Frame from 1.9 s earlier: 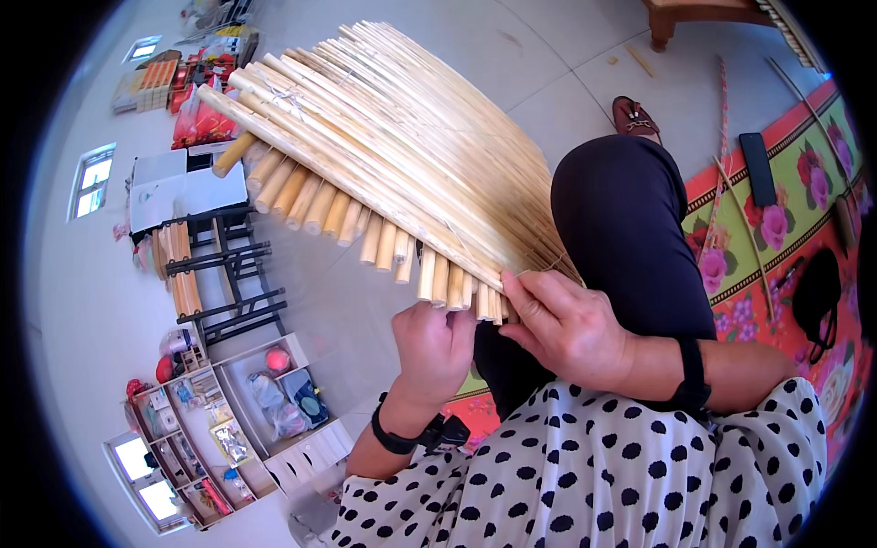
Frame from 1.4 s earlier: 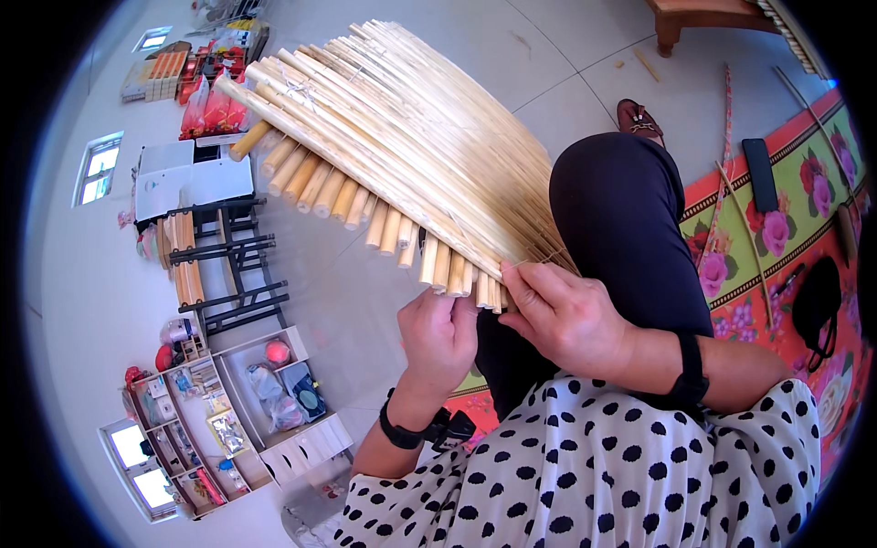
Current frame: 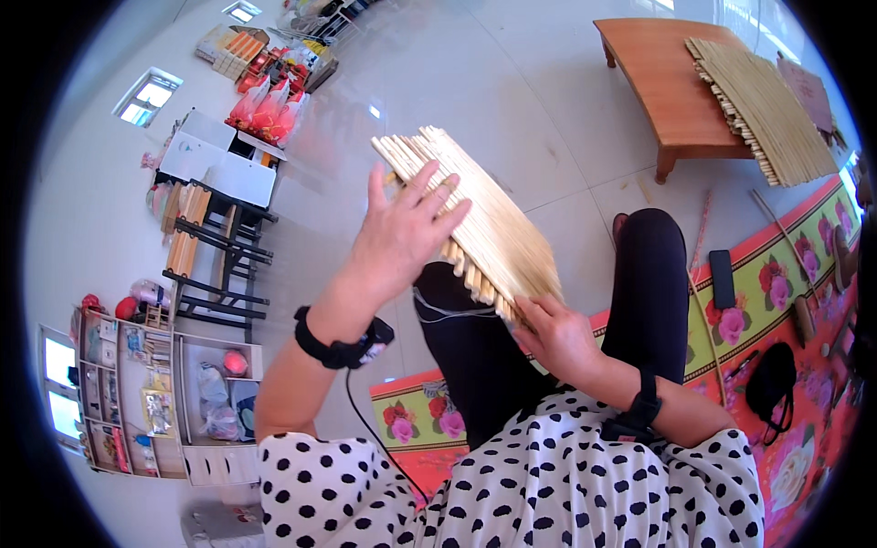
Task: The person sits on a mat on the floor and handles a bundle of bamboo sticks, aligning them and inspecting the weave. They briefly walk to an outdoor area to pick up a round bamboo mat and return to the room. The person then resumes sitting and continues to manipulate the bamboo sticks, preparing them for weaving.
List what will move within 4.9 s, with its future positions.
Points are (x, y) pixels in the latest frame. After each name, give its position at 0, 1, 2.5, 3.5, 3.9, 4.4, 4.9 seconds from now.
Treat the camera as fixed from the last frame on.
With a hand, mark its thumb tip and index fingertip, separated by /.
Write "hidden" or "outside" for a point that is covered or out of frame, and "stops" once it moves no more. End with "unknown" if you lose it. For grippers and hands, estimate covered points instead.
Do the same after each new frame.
string-tied bamboo stick panel: (477, 226) (493, 183) (510, 201) (509, 177) (452, 146) (454, 150) (450, 155)
left hand: (431, 228)/(458, 202) (427, 187)/(407, 190) (417, 304)/(399, 283) (367, 191)/(397, 196) (287, 200)/(278, 202) (293, 199)/(284, 204) (298, 194)/(288, 200)
right hand: (525, 332)/(524, 301) (541, 276)/(536, 259) (529, 84)/(550, 65) (566, 85)/(596, 78) (563, 71)/(587, 66) (553, 73)/(582, 73) (571, 73)/(595, 73)

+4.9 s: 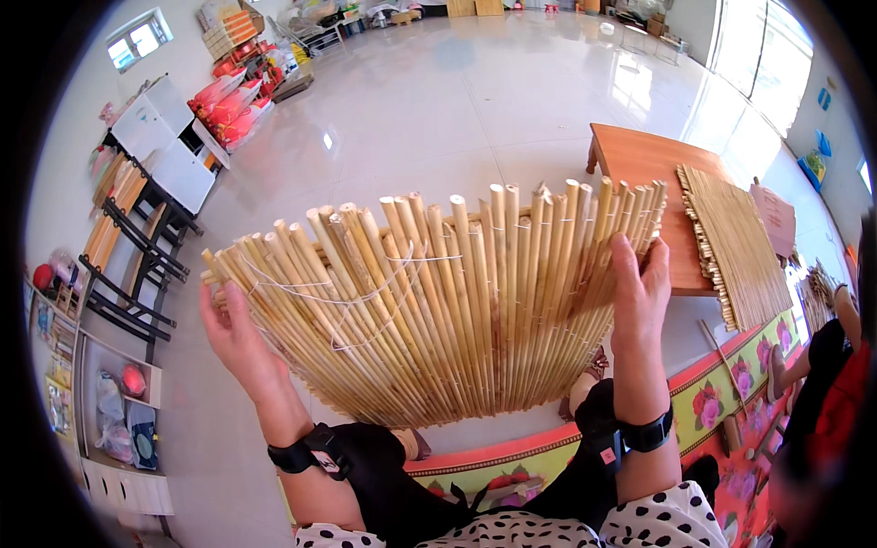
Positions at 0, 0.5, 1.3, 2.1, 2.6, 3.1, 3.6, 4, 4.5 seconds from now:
string-tied bamboo stick panel: (447, 312) (463, 300) (474, 296) (488, 291) (484, 288) (483, 286) (480, 290) (461, 303) (445, 312)
left hand: (224, 286)/(211, 279) (224, 285)/(211, 276) (230, 282)/(219, 274) (233, 278)/(224, 270) (234, 278)/(226, 268) (232, 279)/(224, 271) (241, 279)/(230, 271) (247, 275)/(231, 269) (246, 278)/(225, 273)
right hand: (618, 237)/(633, 233) (585, 241)/(634, 235) (601, 239)/(639, 238) (628, 242)/(645, 233) (616, 262)/(651, 224) (608, 257)/(650, 221) (597, 253)/(650, 220) (600, 248)/(645, 219) (592, 249)/(637, 220)

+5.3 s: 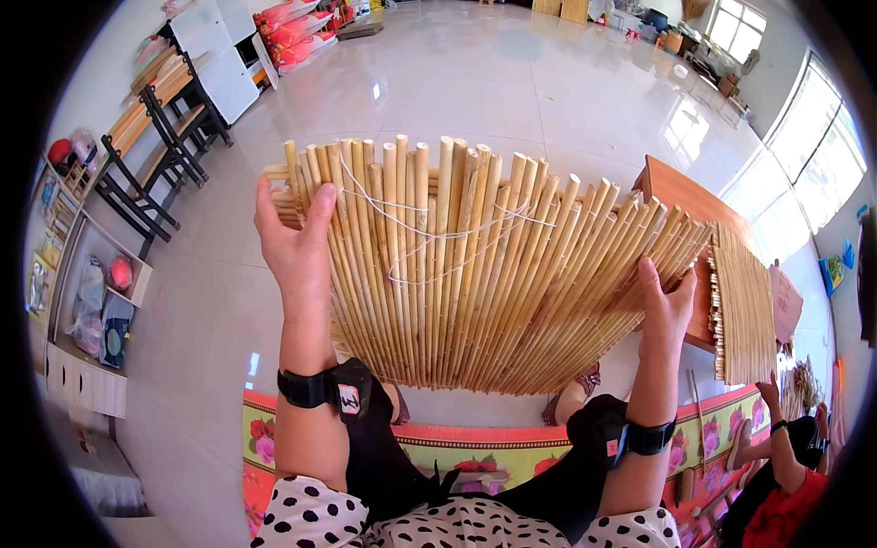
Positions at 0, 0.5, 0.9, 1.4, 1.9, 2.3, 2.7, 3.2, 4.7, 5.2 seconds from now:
string-tied bamboo stick panel: (473, 281) (483, 281) (473, 273) (477, 271) (475, 260) (481, 256) (492, 243) (497, 244) (489, 249) (488, 249)
left hand: (325, 188)/(271, 179) (329, 185)/(276, 178) (361, 190)/(280, 172) (362, 194)/(293, 167) (332, 214)/(304, 154) (334, 214)/(313, 169) (366, 227)/(323, 160) (367, 221)/(325, 160) (323, 192)/(322, 193) (321, 195)/(323, 187)
right hand: (645, 260)/(675, 254) (642, 260)/(666, 257) (657, 261)/(676, 253) (661, 258)/(672, 252) (685, 259)/(695, 254) (695, 254)/(700, 250) (707, 261)/(708, 252) (705, 263)/(702, 254) stops

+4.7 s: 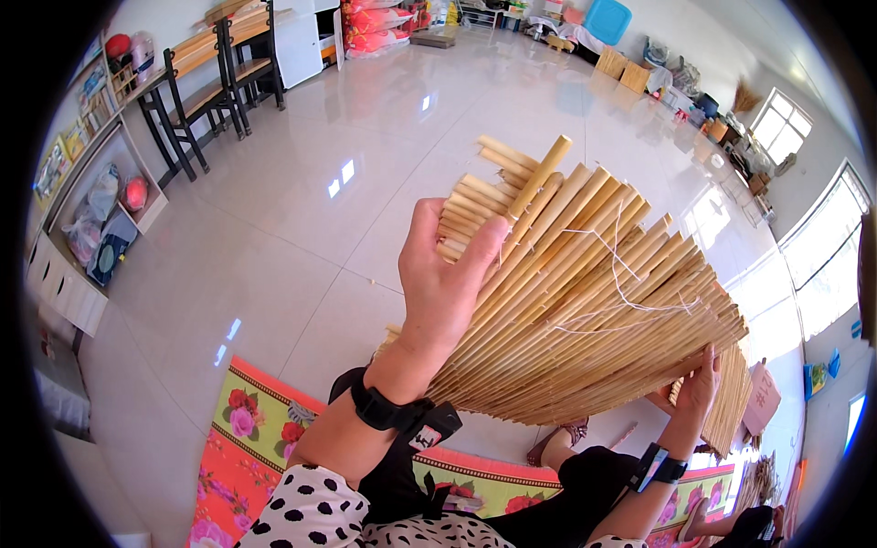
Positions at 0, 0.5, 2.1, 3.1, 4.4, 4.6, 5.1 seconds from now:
string-tied bamboo stick panel: (569, 301) (566, 301) (583, 298) (585, 344) (546, 300) (556, 301) (598, 316)
left hand: (497, 218)/(477, 213) (491, 219)/(477, 207) (496, 228)/(477, 222) (593, 318)/(571, 300) (441, 194)/(438, 194) (420, 184)/(427, 189) (356, 166)/(369, 165)
right hand: (713, 347)/(710, 336) (714, 347)/(711, 337) (692, 353)/(688, 348) (661, 322)/(662, 318) (727, 359)/(730, 361) (727, 361)/(723, 363) (714, 349)/(702, 332)

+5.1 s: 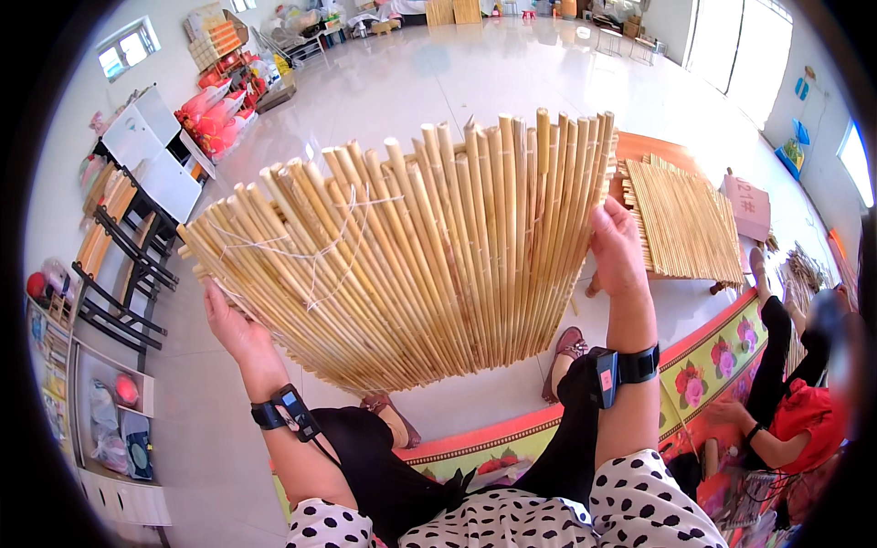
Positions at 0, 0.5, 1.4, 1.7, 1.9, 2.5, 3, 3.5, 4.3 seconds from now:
string-tied bamboo stick panel: (428, 260) (437, 261) (391, 299) (391, 302) (396, 302) (407, 299) (401, 304) (412, 299) (418, 300)
left hand: (206, 280)/(218, 269) (225, 274)/(211, 269) (352, 247)/(347, 257) (349, 248)/(343, 258) (364, 252)/(350, 250) (390, 265)/(362, 246) (366, 258)/(349, 255) (397, 272)/(368, 250) (406, 272)/(379, 251)
right hand: (597, 203)/(579, 195) (546, 217)/(551, 206) (460, 270)/(494, 251) (459, 271)/(490, 253) (461, 266)/(488, 252) (466, 265)/(495, 253) (464, 268)/(500, 260) (462, 270)/(510, 265) (470, 268)/(509, 262)

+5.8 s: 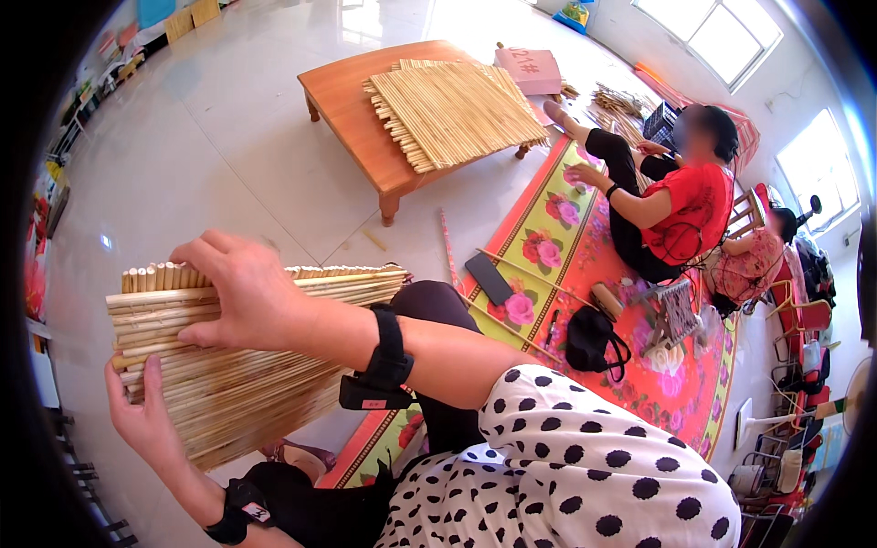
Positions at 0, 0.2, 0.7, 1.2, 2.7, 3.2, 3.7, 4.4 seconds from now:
string-tied bamboo stick panel: (240, 363) (252, 367) (251, 373) (236, 376) (201, 387) (209, 381) (208, 389) (213, 384)
left hand: (144, 357)/(131, 348) (147, 352)/(132, 344) (147, 354)/(132, 346) (153, 350)/(141, 344) (161, 362)/(123, 326) (156, 347)/(136, 323) (166, 344)/(139, 336) (183, 340)/(139, 320)
right hand: (196, 336)/(187, 261) (194, 341)/(188, 256) (190, 339)/(193, 263) (191, 333)/(200, 262) (193, 326)/(181, 224) (192, 324)/(196, 223) (197, 330)/(180, 241) (203, 314)/(199, 225)

